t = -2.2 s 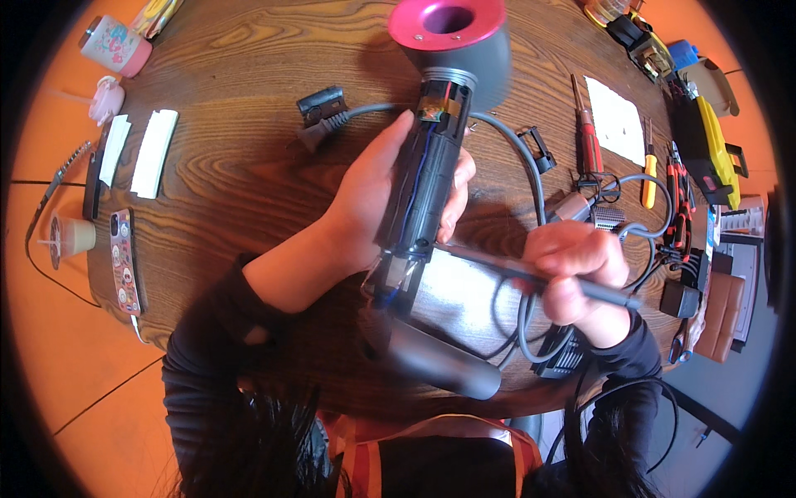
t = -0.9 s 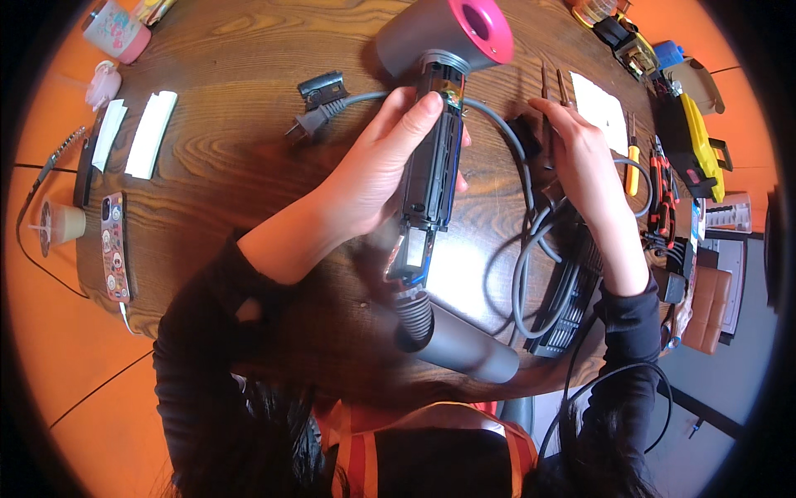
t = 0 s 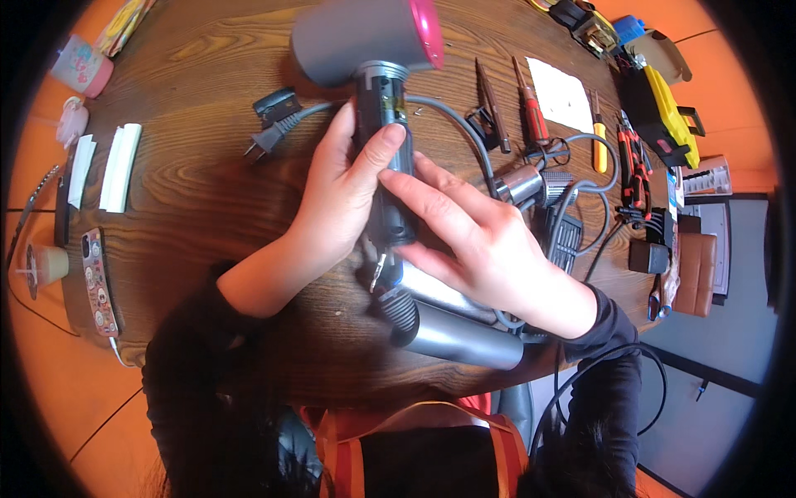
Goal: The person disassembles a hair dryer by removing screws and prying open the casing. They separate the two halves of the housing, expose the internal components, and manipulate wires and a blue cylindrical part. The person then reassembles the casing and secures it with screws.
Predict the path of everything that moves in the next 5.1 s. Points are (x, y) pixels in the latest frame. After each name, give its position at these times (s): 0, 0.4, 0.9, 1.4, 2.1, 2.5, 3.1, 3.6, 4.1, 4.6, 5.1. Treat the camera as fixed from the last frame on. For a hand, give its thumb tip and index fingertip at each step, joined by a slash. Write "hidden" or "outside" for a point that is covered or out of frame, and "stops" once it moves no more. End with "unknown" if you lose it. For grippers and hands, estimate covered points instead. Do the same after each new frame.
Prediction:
gray and pink hair dryer: (383, 118) (390, 112) (404, 115) (407, 113) (409, 111) (411, 110) (407, 108) (409, 113) (399, 113) (387, 114) (404, 107)
red-handled screwdriver: (532, 110) (532, 110) (532, 110) (532, 110) (532, 110) (532, 110) (532, 110) (532, 110) (532, 110) (529, 99) (570, 71)
black casing half with blue cylinder: (371, 187) (384, 180) (401, 165) (404, 161) (406, 160) (409, 161) (409, 160) (403, 162) (384, 164) (380, 162) (403, 154)
left hand: (389, 117)/(394, 95) (398, 122)/(403, 88) (421, 172)/(416, 100) (415, 172)/(417, 103) (422, 174)/(421, 103) (419, 181)/(417, 103) (420, 178)/(415, 97) (417, 183)/(413, 103) (399, 180)/(393, 111) (389, 173)/(381, 118) (417, 174)/(399, 99)
right hand: (411, 252)/(398, 178) (418, 236)/(413, 155) (444, 225)/(430, 147) (450, 221)/(438, 144) (469, 225)/(442, 146) (472, 225)/(442, 151) (468, 224)/(441, 143) (458, 230)/(443, 158) (437, 239)/(432, 150) (525, 123)/(537, 114) (586, 102)/(573, 69)

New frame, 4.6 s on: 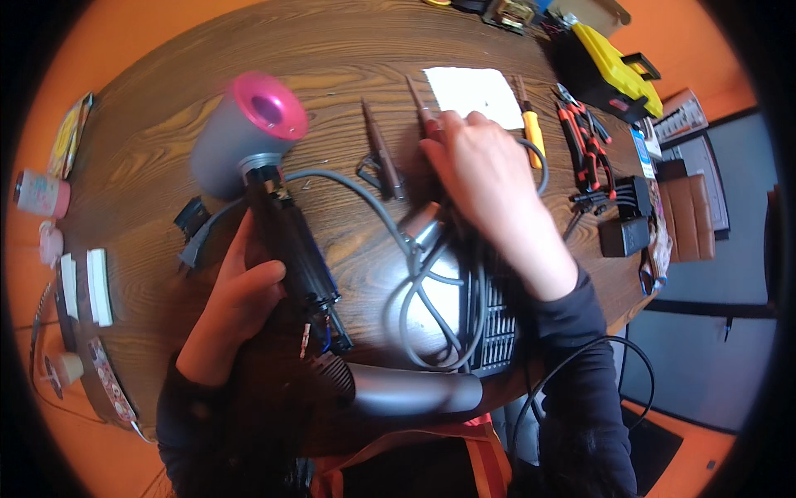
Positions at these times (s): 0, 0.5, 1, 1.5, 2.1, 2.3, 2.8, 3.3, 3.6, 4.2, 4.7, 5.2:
gray and pink hair dryer: (274, 202) (287, 190) (286, 188) (286, 195) (280, 190) (288, 183) (285, 188) (284, 189) (288, 187) (290, 189) (284, 198) (279, 197)
red-handled screwdriver: (428, 121) (445, 79) (344, 254) (288, 294) (281, 235) (302, 233) (387, 118) (332, 151) stops
black casing half with blue cylinder: (280, 249) (299, 234) (308, 228) (306, 235) (300, 233) (305, 228) (301, 231) (301, 232) (307, 232) (310, 247) (306, 261) (304, 279)
left hand: (278, 268)/(281, 198) (306, 258)/(290, 175) (313, 246)/(286, 174) (322, 250)/(320, 209) (318, 248)/(317, 214) (318, 249)/(322, 209) (319, 249)/(321, 216) (318, 250)/(320, 214) (319, 253)/(323, 217) (297, 226)/(313, 228) (288, 218)/(306, 204) (279, 217)/(300, 218)
right hand: (430, 148)/(443, 133) (478, 108)/(453, 74) (407, 284)/(382, 240) (374, 321)/(311, 293) (363, 252)/(314, 235) (359, 233)/(319, 213) (434, 135)/(414, 102) (333, 195)/(321, 148) (316, 221)/(309, 162) (305, 225)/(310, 170) (309, 242)/(304, 179) (303, 242)/(300, 174)

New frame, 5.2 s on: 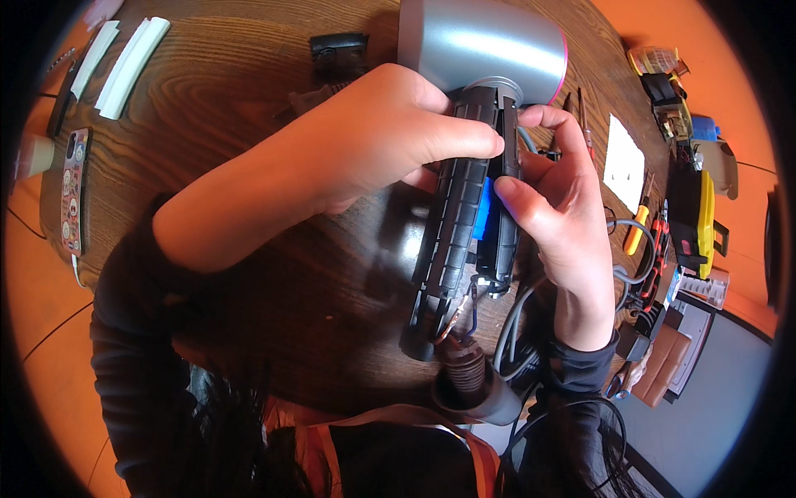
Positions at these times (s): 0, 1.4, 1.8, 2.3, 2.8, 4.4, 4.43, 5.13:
gray and pink hair dryer: (494, 118) (516, 119) (518, 109) (524, 102) (522, 104) (512, 105) stops
left hand: (496, 141)/(486, 153) (493, 131)/(502, 145) (487, 98)/(509, 130) (471, 60)/(505, 110) (475, 73)/(499, 120) (478, 84)/(500, 107) (477, 84)/(499, 107) (474, 92)/(496, 109)
right hand: (491, 184)/(522, 117) (548, 168)/(544, 118) (582, 143)/(550, 103) (633, 131)/(558, 90) (612, 122)/(541, 93) (580, 132)/(529, 96) (581, 133)/(529, 97) (537, 154)/(530, 102)

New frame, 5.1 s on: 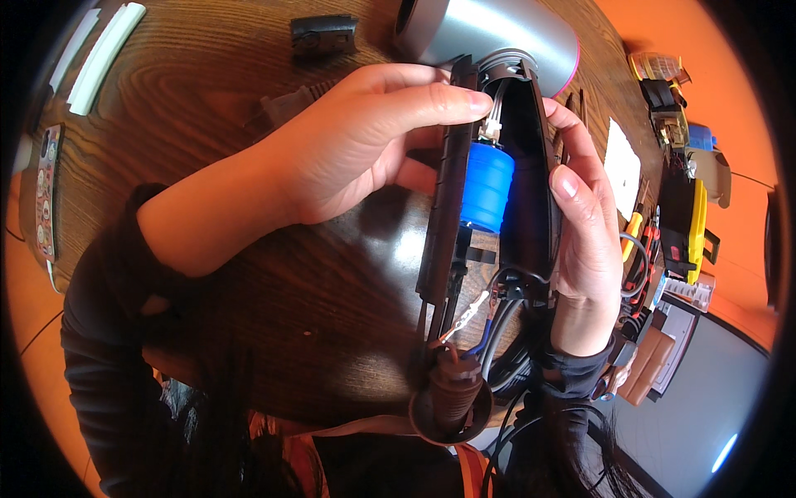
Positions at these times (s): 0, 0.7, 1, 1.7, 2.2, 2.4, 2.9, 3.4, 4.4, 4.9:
gray and pink hair dryer: (512, 106) (517, 106) (556, 100) (552, 97) (544, 90) (550, 90) (544, 86) (547, 87) (531, 80) (527, 77)
black casing half with blue cylinder: (450, 218) (432, 207) (456, 228) (451, 218) (464, 233) (453, 209) (346, 97) (372, 150) (458, 211) (451, 210)
left hand: (478, 88)/(500, 108) (476, 184)/(480, 117) (520, 138)/(516, 142) (522, 107)/(530, 146) (538, 119)/(523, 142) (507, 105)/(513, 136) (422, 6)/(480, 103) (461, 21)/(469, 99) (498, 173)/(447, 166) (497, 174)/(461, 152)
right hand: (545, 163)/(535, 102) (554, 153)/(531, 102) (620, 130)/(562, 101) (616, 131)/(551, 94) (606, 126)/(546, 90) (617, 127)/(552, 89) (618, 111)/(552, 115) (616, 113)/(545, 109) (608, 124)/(538, 109) (603, 126)/(542, 96)

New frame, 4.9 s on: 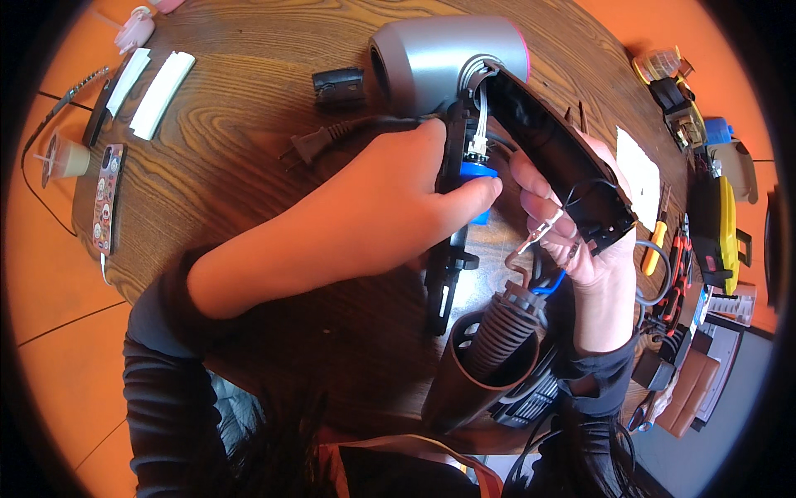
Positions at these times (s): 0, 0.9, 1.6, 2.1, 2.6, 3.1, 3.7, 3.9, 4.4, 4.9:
gray and pink hair dryer: (501, 97) (501, 103) (521, 90) (546, 58) (533, 73) (529, 84) (512, 85) (496, 89) (513, 81) (529, 74)
black casing half with blue cylinder: (451, 224) (422, 238) (415, 160) (386, 125) (361, 141) (330, 97) (370, 164) (359, 164) (442, 190) (404, 158)
left hand: (486, 187)/(459, 173) (476, 139)/(456, 180) (484, 96)/(476, 119) outside/(495, 111) (441, 16)/(449, 85) outside/(462, 96) (429, 74)/(441, 93) (417, 61)/(427, 103) (483, 118)/(489, 146) (451, 30)/(476, 112)
right hand: (582, 127)/(519, 111) (618, 115)/(520, 86) (609, 171)/(515, 112) (686, 211)/(500, 83) (642, 170)/(500, 84) (637, 152)/(482, 104) (559, 178)/(475, 109) (514, 192)/(468, 113) (548, 157)/(514, 93) (615, 140)/(535, 99)

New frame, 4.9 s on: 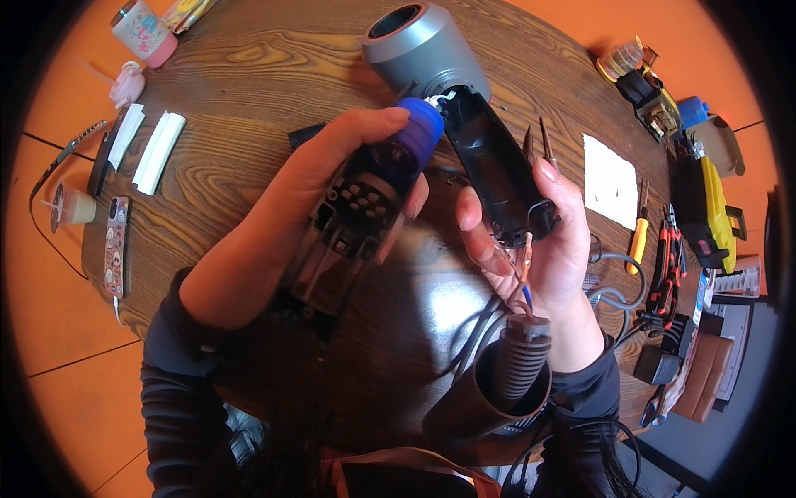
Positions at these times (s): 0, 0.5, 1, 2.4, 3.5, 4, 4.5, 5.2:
gray and pink hair dryer: (464, 112) (459, 115) (454, 113) (473, 99) (452, 117) (445, 117) (440, 116) (424, 118)
black casing half with blue cylinder: (363, 205) (347, 199) (383, 219) (429, 178) (424, 171) (425, 172) (426, 189) (426, 189)
left hand: (386, 88)/(426, 153) (362, 93)/(425, 121) (420, 135)/(442, 160) (456, 178)/(443, 164) (433, 177)/(400, 170) (439, 178)/(423, 180) (427, 115)/(430, 123) (441, 168)/(431, 128)
right hand: (555, 155)/(474, 133) (556, 144)/(448, 140) (523, 158)/(455, 128) (475, 209)/(514, 102) (457, 195)/(498, 113) (446, 201)/(483, 114) (445, 203)/(483, 116) (477, 190)/(501, 113)

